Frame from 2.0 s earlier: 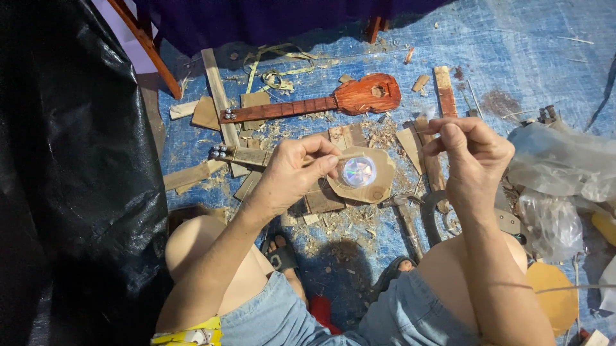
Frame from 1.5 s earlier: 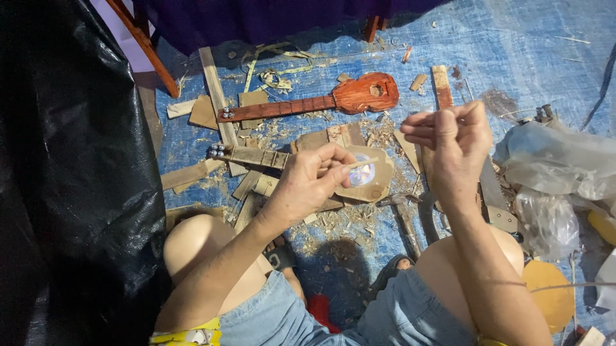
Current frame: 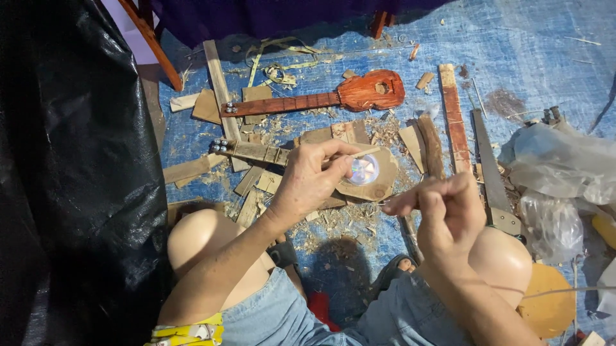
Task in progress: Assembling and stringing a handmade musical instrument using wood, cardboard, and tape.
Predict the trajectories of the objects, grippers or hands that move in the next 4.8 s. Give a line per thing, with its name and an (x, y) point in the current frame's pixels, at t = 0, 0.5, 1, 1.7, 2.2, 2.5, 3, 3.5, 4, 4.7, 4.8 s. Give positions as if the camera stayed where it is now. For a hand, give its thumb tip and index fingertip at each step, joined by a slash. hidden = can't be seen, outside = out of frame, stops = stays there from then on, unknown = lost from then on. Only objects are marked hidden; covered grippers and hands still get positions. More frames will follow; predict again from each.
small pale wooden stick: (353, 156) (358, 159) (341, 172) (317, 169) (218, 230) (216, 219) (214, 221) (213, 221) (196, 239) stops
thin clear nylon string: (395, 175) (397, 163) (411, 155) (388, 141) (255, 244) (254, 240) (252, 238) (251, 236) (411, 128) (384, 174) (386, 175)
left hand: (348, 161)/(361, 152) (351, 166)/(365, 157) (336, 176)/(358, 161) (322, 170)/(322, 162) (224, 230)/(226, 212) (222, 219)/(222, 200) (221, 219)/(224, 204) (209, 200)/(217, 197) (259, 273)/(268, 269) (352, 154)/(362, 155) (354, 150)/(364, 154)
right hand: (430, 193)/(426, 197) (431, 158)/(425, 164) (466, 135)/(456, 143) (461, 105)/(457, 114) (438, 107)/(438, 112) (435, 109)/(434, 114) (424, 114)/(424, 119) (423, 114)/(422, 119) (422, 117)/(422, 127) (406, 205)/(404, 212) (417, 211)/(417, 220)

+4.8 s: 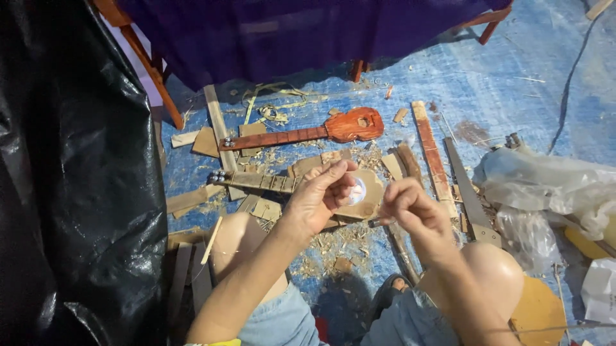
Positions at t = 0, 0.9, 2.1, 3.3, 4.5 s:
thin clear nylon string: (371, 183) (364, 188) (353, 196) (374, 201) (368, 190)
left hand: (341, 164)/(349, 167) (348, 188)/(352, 196) (343, 184)/(347, 186) (372, 208)/(373, 195) (355, 194)/(355, 193)
right hand: (399, 210)/(400, 219) (377, 179)/(378, 184) (365, 209)/(359, 204) (377, 197)/(378, 213) (380, 182)/(373, 182)

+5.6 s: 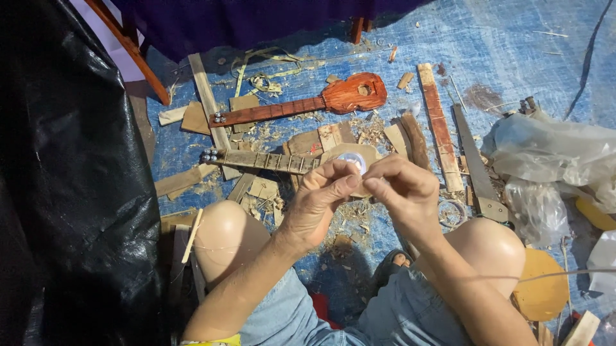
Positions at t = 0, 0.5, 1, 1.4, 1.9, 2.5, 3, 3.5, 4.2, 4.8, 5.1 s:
thin clear nylon string: (363, 179) (361, 169) (340, 161) (333, 169) (329, 167) (337, 168) (349, 161) (355, 160) (355, 164) (362, 176) (363, 177)
left hand: (355, 178)/(358, 177) (341, 163)/(352, 171) (303, 141)/(316, 145) (293, 137)/(305, 138) (284, 136)/(292, 134) (304, 139)/(316, 141) (323, 147)/(333, 153) (345, 159)/(353, 166) (347, 160)/(352, 167) (366, 180)/(363, 172) (362, 184)/(363, 177)
right hand: (365, 180)/(364, 180) (383, 160)/(380, 160) (362, 176)/(360, 153) (347, 188)/(342, 160) (351, 180)/(349, 166) (363, 178)/(360, 170) (372, 166)/(365, 163) (367, 158)/(365, 151) (363, 163)/(362, 170) (365, 170)/(369, 173) (364, 171)/(371, 178)

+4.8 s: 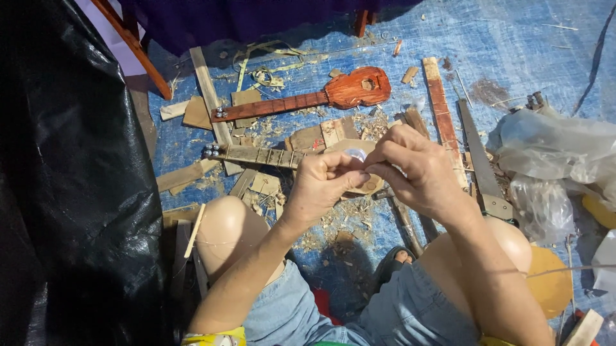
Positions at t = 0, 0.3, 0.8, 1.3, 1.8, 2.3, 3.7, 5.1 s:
thin clear nylon string: (366, 171) (366, 172) (374, 171) (374, 176) (361, 183) (359, 189) (358, 190) (371, 185)
left hand: (369, 176)/(367, 167) (365, 179)/(367, 172) (365, 188)/(368, 186) (356, 181)/(359, 178) (356, 172)/(360, 172) (337, 203)/(338, 211) (348, 180)/(348, 186) (361, 186)/(365, 193)
right hand: (369, 165)/(373, 168) (367, 166)/(374, 173) (385, 157)/(381, 161) (399, 134)/(396, 117) (377, 193)/(358, 194) (377, 180)/(360, 179) (373, 201)/(355, 202) (384, 180)/(383, 181)

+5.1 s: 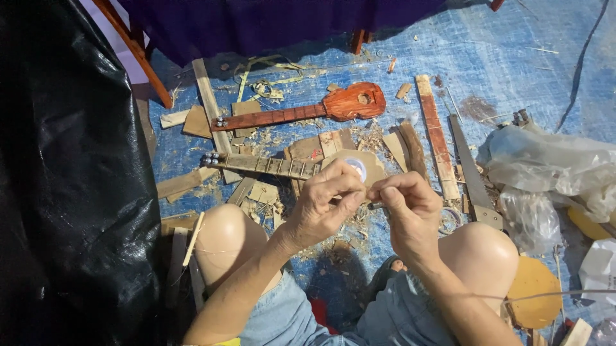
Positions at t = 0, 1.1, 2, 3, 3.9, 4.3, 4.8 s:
thin clear nylon string: (372, 192) (366, 187) (370, 188) (373, 190) (351, 188) (350, 192) (359, 177)
left hand: (362, 193)/(366, 200) (359, 185)/(362, 186) (365, 190)/(369, 188) (367, 198)/(369, 190) (331, 167)/(332, 174) (336, 168)/(335, 175) (326, 169)/(327, 177)
right hand: (384, 187)/(383, 189) (372, 184)/(368, 191) (368, 183)/(368, 194) (373, 181)/(376, 198) (369, 200)/(368, 211) (367, 219)/(368, 228) (385, 176)/(385, 185)

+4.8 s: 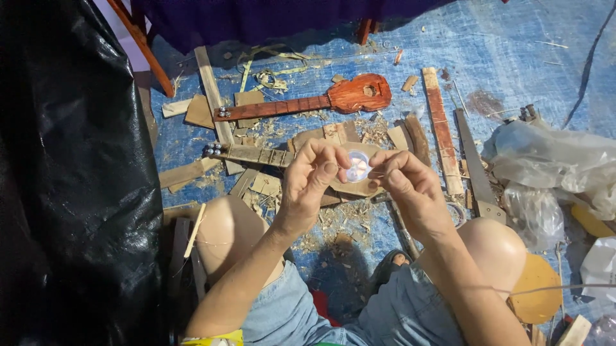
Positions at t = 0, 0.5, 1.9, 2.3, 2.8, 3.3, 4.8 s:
thin clear nylon string: (364, 171) (369, 172) (370, 189) (375, 183) (365, 176) (366, 181) (374, 183)
left hand: (331, 162)/(332, 171) (338, 170)/(339, 175) (368, 188)/(371, 184) (368, 185)/(368, 185) (358, 181)/(360, 183) (356, 176)/(361, 180) (367, 185)/(375, 181)
right hand: (390, 171)/(390, 181) (404, 169)/(404, 173) (369, 190)/(375, 192) (381, 183)/(383, 181) (371, 177)/(370, 181) (368, 183)/(369, 182) (371, 182)/(369, 188)

